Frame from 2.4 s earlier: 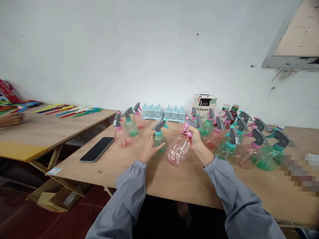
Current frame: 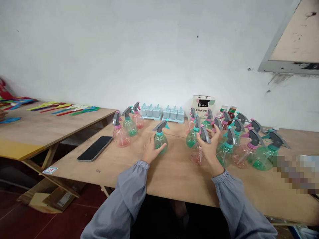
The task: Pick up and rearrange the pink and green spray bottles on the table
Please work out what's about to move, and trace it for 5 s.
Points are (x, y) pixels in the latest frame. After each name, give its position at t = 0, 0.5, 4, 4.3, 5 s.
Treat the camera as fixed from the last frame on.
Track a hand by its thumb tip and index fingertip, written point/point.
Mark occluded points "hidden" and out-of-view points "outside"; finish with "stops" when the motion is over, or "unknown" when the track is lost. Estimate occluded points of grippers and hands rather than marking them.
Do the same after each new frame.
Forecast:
green spray bottle: (160, 140) (164, 142) (166, 136) (170, 127) (176, 124)
pink spray bottle: (120, 133) (120, 133) (135, 135) (135, 135) (138, 137)
left hand: (165, 144)/(157, 134) (164, 146)/(160, 136) (142, 138)/(132, 131) (142, 137)/(132, 131) (144, 138)/(135, 132)
right hand: (197, 134)/(212, 125) (168, 150)/(174, 138) (161, 137)/(171, 129) (165, 132)/(177, 125) (169, 129)/(182, 128)

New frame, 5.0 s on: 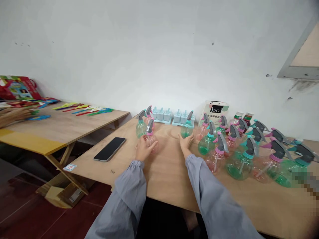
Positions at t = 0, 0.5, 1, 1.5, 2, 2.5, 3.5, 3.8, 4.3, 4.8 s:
green spray bottle: (187, 128) (190, 119) stops
pink spray bottle: (151, 139) (175, 149) (182, 151) (188, 149) (188, 153) (190, 153) (190, 145) (191, 144) (193, 137) (193, 137)
green spray bottle: (141, 127) (141, 127) (142, 128) (152, 142) (152, 142) (152, 142) (153, 142) (153, 141) (153, 142) (156, 142)
left hand: (155, 141)/(146, 134) (177, 156)/(169, 143) (148, 126)/(137, 121) (156, 143)/(146, 135) (157, 144)/(148, 135) (157, 144)/(148, 135) (157, 144)/(148, 135) (157, 144)/(148, 136) (157, 144)/(148, 135) (161, 145)/(152, 134)
right hand: (179, 133)/(192, 133) (169, 138)/(172, 130) (174, 133)/(172, 131) (185, 130)/(182, 128) (184, 132)/(180, 129) (185, 131)/(181, 127) (183, 130)/(182, 126) (185, 130)/(188, 124) (186, 129)/(198, 123) (173, 138)/(177, 132)

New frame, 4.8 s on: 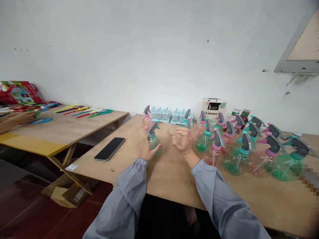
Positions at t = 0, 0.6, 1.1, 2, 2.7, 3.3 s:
green spray bottle: (154, 141) (173, 153) (169, 151) hidden (167, 152) (167, 152)
pink spray bottle: (148, 120) (148, 120) (148, 121) (150, 139) stops
left hand: (159, 144)/(150, 134) (152, 130)/(144, 125) (153, 121)/(147, 118) (155, 140)/(147, 134) stops
right hand: (170, 137)/(174, 131) (168, 136)/(164, 132) (163, 142)/(160, 135) unknown

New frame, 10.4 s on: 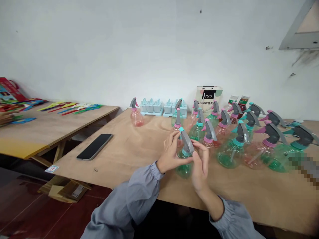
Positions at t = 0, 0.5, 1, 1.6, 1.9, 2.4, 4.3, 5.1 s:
pink spray bottle: (178, 126) (178, 131) (179, 132) (177, 134) (178, 134) (177, 136) (174, 139) (147, 152)
green spray bottle: (184, 160) (158, 154) (157, 152) (156, 148) (156, 147) (152, 151) (128, 122) (128, 122)
left hand: (193, 159)/(183, 131) (158, 136)/(159, 130) (155, 137)/(158, 132) (150, 133)/(151, 128) (148, 134)/(148, 132) (148, 133)/(149, 130) unknown
right hand: (196, 153)/(195, 146) (175, 132)/(182, 123) (172, 135)/(183, 127) (170, 139)/(182, 130) (170, 140)/(181, 130) (170, 141)/(181, 131) (166, 145)/(178, 133) (173, 123)/(185, 121)

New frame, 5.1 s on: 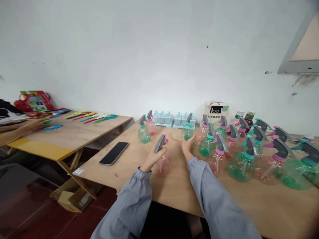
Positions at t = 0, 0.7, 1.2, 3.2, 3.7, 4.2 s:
green spray bottle: (188, 130) (183, 145) (191, 154) (188, 154) stops
pink spray bottle: (162, 160) (163, 162) (172, 169) (129, 148) (131, 143) (133, 139)
left hand: (168, 147)/(165, 135) (161, 148)/(163, 143) (169, 153)/(171, 148) (134, 135)/(130, 133) unknown
right hand: (183, 134)/(193, 132) (178, 151)/(188, 143) (186, 160)/(196, 151) (184, 162)/(193, 151) stops

